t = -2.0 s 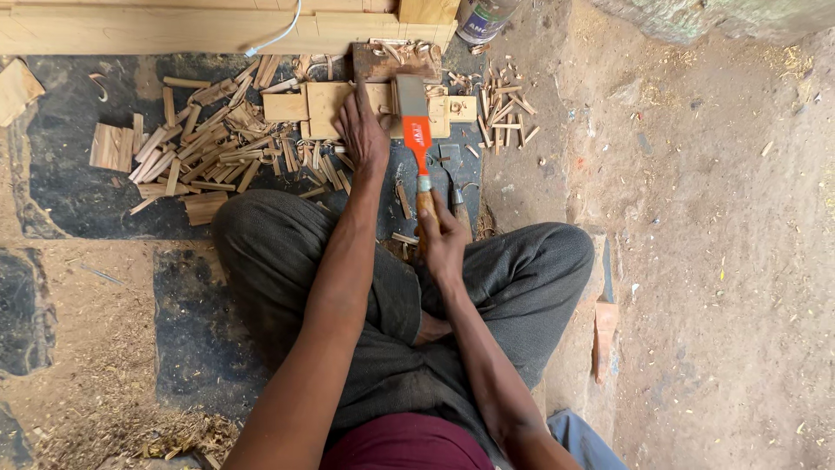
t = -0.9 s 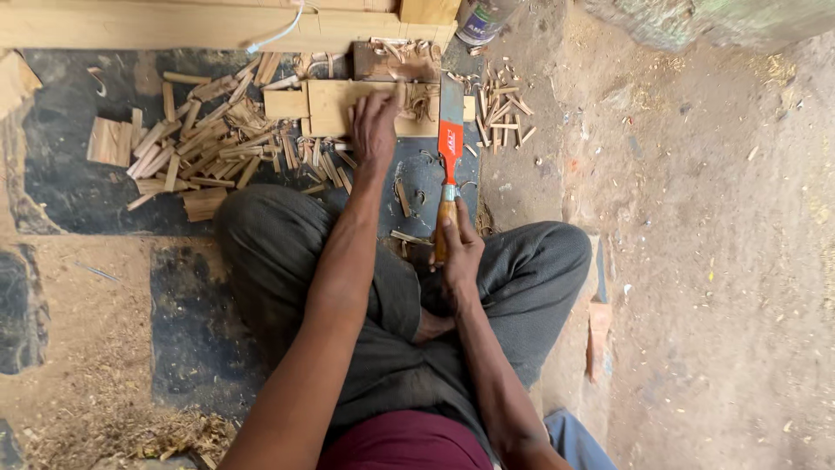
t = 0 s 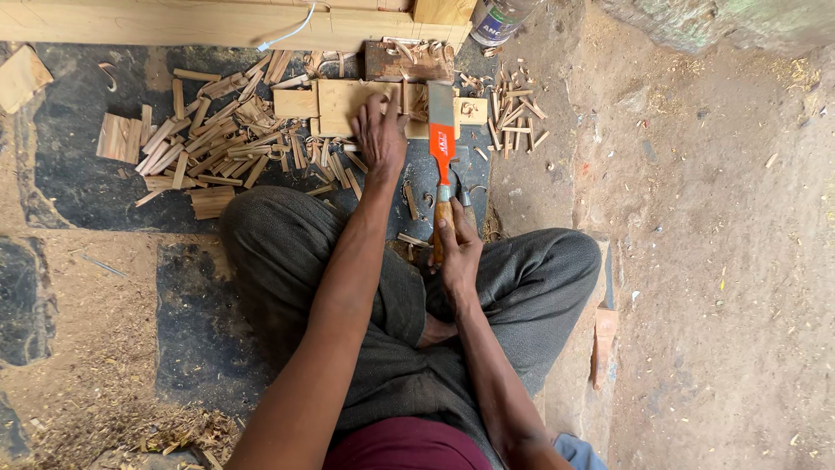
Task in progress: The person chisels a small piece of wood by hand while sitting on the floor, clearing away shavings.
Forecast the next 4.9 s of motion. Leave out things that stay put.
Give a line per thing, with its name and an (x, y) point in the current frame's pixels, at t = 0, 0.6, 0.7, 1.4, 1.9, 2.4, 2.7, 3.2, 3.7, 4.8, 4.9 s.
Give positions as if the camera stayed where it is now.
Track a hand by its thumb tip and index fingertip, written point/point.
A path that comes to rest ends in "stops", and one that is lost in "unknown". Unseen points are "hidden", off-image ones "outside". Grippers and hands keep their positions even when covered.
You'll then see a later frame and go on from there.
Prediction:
wide orange chisel with wooden handle: (444, 172) (428, 194) (428, 190) (467, 179) (431, 170) (426, 193) (429, 166) (427, 186) (420, 185) (446, 186) (445, 185)
small thin wooden stick: (406, 99) (409, 96) (409, 96) (406, 93) (404, 99) (406, 98) (400, 95) (424, 104) hidden hidden hidden
left hand: (405, 113)/(395, 81) (400, 115)/(364, 72) (399, 116)/(365, 73) (406, 101)/(412, 84) (405, 112)/(389, 73) (397, 115)/(370, 69) (393, 115)/(382, 70) (425, 74)/(426, 85) (446, 86)/(440, 92) (211, 145)/(208, 129) (193, 142)/(159, 126)
right hand: (441, 221)/(452, 199) (433, 234)/(438, 221) (434, 230)/(436, 219) (444, 233)/(468, 202) (430, 218)/(441, 194) (435, 227)/(442, 205) (434, 206)/(443, 183) (418, 221)/(433, 203) (409, 226)/(425, 210) (429, 227)/(432, 221) (429, 226)/(430, 222)

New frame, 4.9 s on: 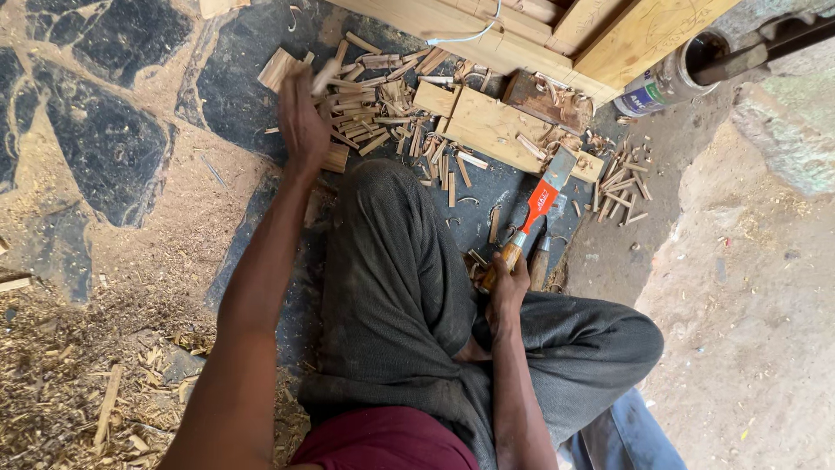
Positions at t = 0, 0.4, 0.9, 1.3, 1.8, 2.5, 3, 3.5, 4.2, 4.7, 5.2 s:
wide orange chisel with wooden handle: (528, 222) (527, 224) (524, 221) (522, 215) (512, 208) (514, 210) (513, 211) (513, 211) (513, 217) (533, 215) (521, 236)
small thin wooden stick: hidden hidden (380, 56) (456, 73) (513, 119) (520, 135) (523, 131) (517, 124) (520, 126) (528, 136) (534, 137)
left hand: (328, 95)/(310, 71) (394, 123)/(390, 119) (389, 72)/(386, 67) (457, 84)/(467, 77) (510, 131)/(521, 135) (512, 138)/(522, 151) (511, 150)/(518, 137) (497, 137)/(500, 126) (510, 137)/(522, 125) (520, 155)/(512, 106) (519, 157)/(505, 100)
right hand: (497, 253)/(499, 250) (496, 255)/(498, 253) (493, 252)/(495, 249) (490, 243)/(493, 240) (482, 236)/(492, 231) (482, 238)/(488, 235) (481, 240)/(489, 235) (482, 240)/(491, 234) (480, 248)/(490, 241) (504, 264)/(532, 245) (509, 282)/(523, 265)

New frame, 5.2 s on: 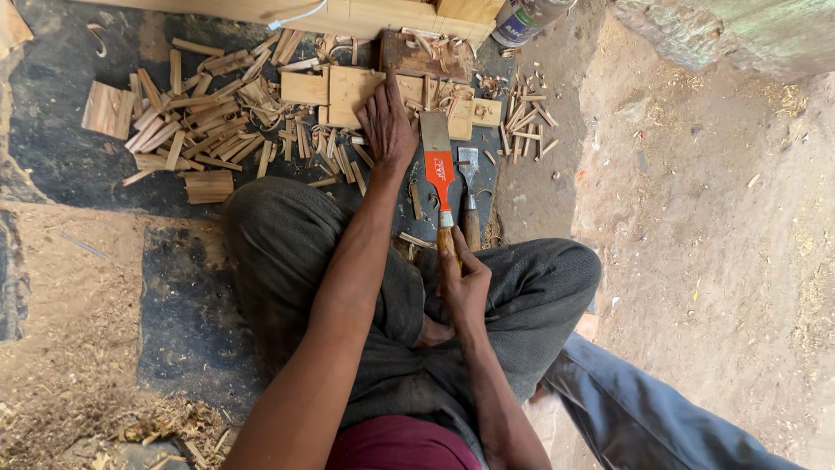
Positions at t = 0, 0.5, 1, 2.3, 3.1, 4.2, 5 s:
wide orange chisel with wooden handle: (444, 200) (434, 163) (438, 193) (442, 171) (434, 164) (434, 177) (437, 160)
small thin wooden stick: (427, 93) (410, 93) (423, 90) (419, 91) (411, 93) stops
left hand: (420, 118)/(382, 63) (408, 112)/(377, 57) (400, 109)/(378, 56) (418, 110)/(398, 58) (417, 108)/(384, 56) (413, 109)/(396, 54) (420, 109)/(396, 57)
right hand: (446, 250)/(455, 228) (438, 212)/(446, 193) (439, 240)/(448, 218) (438, 223)/(453, 202) (434, 216)/(446, 195) (434, 223)/(447, 199) (436, 204)/(447, 181)

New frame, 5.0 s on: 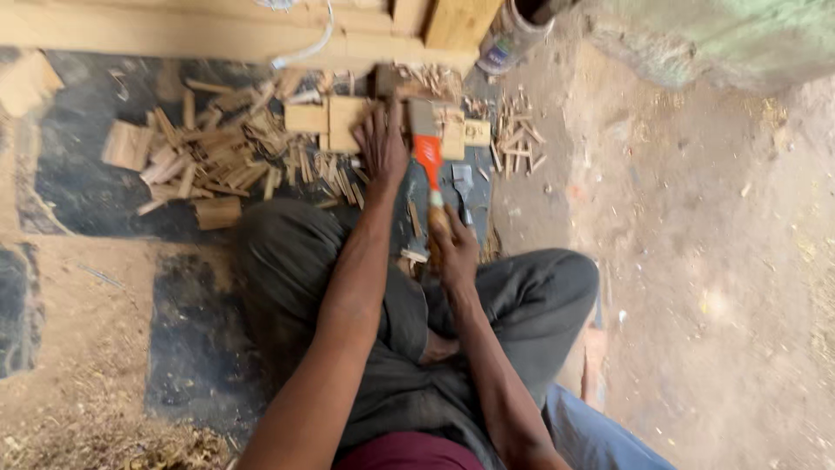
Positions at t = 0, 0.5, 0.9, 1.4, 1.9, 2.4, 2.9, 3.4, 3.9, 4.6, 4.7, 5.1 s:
wide orange chisel with wooden handle: (433, 180) (466, 199) (429, 203) (425, 183) (459, 201) (432, 198) (430, 196) (442, 191) (455, 196) (453, 196) (451, 196) (446, 190)
small thin wooden stick: (406, 115) (410, 114) (411, 112) (395, 119) (415, 111) (439, 133) hidden hidden hidden hidden hidden hidden
small thin wooden stick: hidden hidden hidden hidden hidden hidden hidden hidden hidden (210, 137) (217, 128) (273, 100)
left hand: (415, 135)/(390, 89) (421, 137)/(414, 113) (406, 133)/(380, 88) (384, 127)/(379, 87) (414, 101)/(417, 86) (446, 122)/(448, 111) (476, 154)/(469, 143) (197, 140)/(198, 133) (223, 174)/(216, 162) (207, 140)/(214, 139) (210, 140)/(207, 121) (272, 125)/(279, 96)
right hand: (434, 222)/(444, 201) (454, 248)/(469, 224) (431, 245)/(443, 222) (429, 229)/(436, 209) (448, 241)/(464, 222) (408, 236)/(435, 216) (407, 230)/(432, 209) (416, 229)/(438, 211) (430, 233)/(451, 216) (427, 234)/(444, 218) (426, 233)/(443, 218) (420, 228)/(438, 214)

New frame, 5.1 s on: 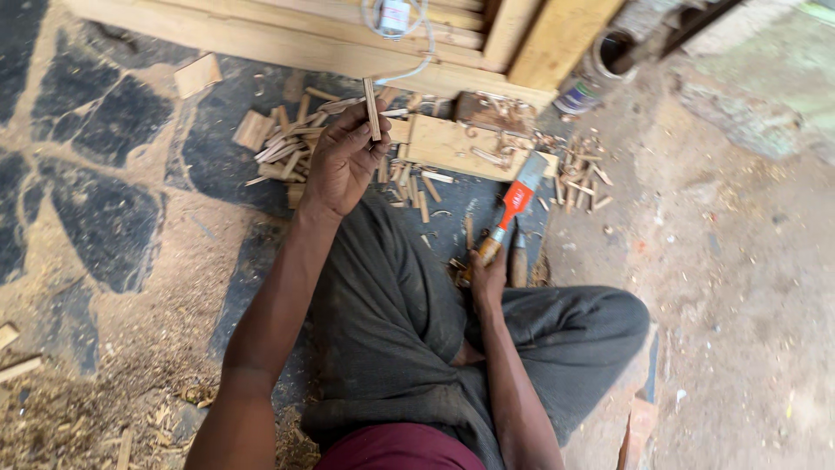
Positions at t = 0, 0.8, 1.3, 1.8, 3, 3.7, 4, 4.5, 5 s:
wide orange chisel with wooden handle: (505, 219) (493, 214) (494, 217) (519, 226) (490, 229) (491, 211) (485, 217) (490, 213) (524, 225)
small thin wooden stick: (372, 108) (461, 117) (463, 133) (485, 146) (487, 148) (482, 144) (476, 148) (483, 146) (489, 145)
left hand: (367, 128)/(377, 106) (458, 132)/(458, 128) (468, 136)/(472, 131) (485, 165)/(483, 135) (476, 161)/(457, 115) (469, 156)/(455, 108) (459, 155)/(453, 111) (464, 149)/(457, 110) (481, 158)/(501, 142)
right hand: (473, 251)/(493, 242) (460, 243)/(489, 233) (463, 245)/(492, 233) (490, 266)/(523, 248) (485, 267)/(496, 253) (498, 243)/(508, 230) (482, 256)/(491, 242) (486, 250)/(493, 234) (493, 272)/(525, 247)

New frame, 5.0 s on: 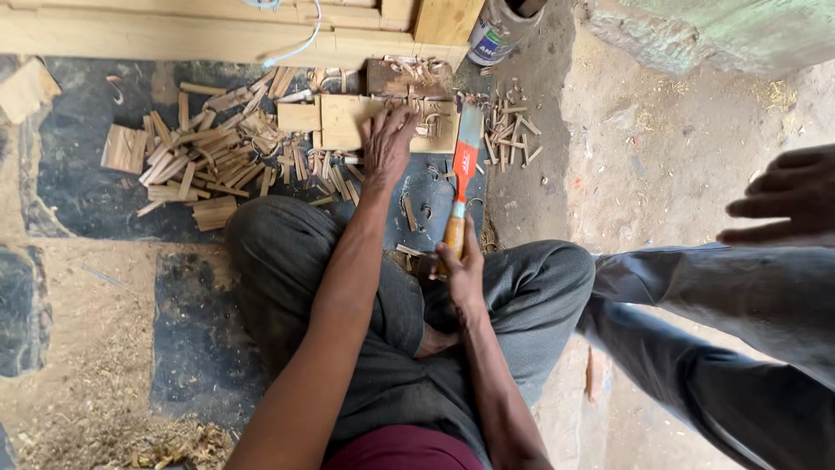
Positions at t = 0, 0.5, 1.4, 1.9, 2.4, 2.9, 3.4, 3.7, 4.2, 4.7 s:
wide orange chisel with wooden handle: (461, 191) (433, 187) (429, 197) (420, 175) (462, 186) (429, 207) (422, 179) (429, 203) (450, 183) (432, 178)
small thin wooden stick: (410, 110) (406, 115) (406, 109) (409, 112) (412, 114) (407, 112) (392, 116) (407, 114) stops
left hand: (404, 125)/(421, 105) (408, 131)/(388, 83) (393, 126)/(375, 77) (387, 122)/(374, 76) (418, 129)/(412, 101) (397, 126)/(373, 80) (383, 127)/(375, 85) (381, 128)/(372, 83) (409, 127)/(412, 105) (409, 131)/(384, 86)
right hand: (439, 245)/(466, 212) (433, 233)/(443, 211) (436, 236)/(442, 218) (425, 207)/(427, 200) (451, 231)/(467, 209) (433, 248)/(441, 228) (429, 216)/(432, 201) (437, 241)/(441, 221) (442, 243)/(460, 209) (433, 231)/(445, 206)

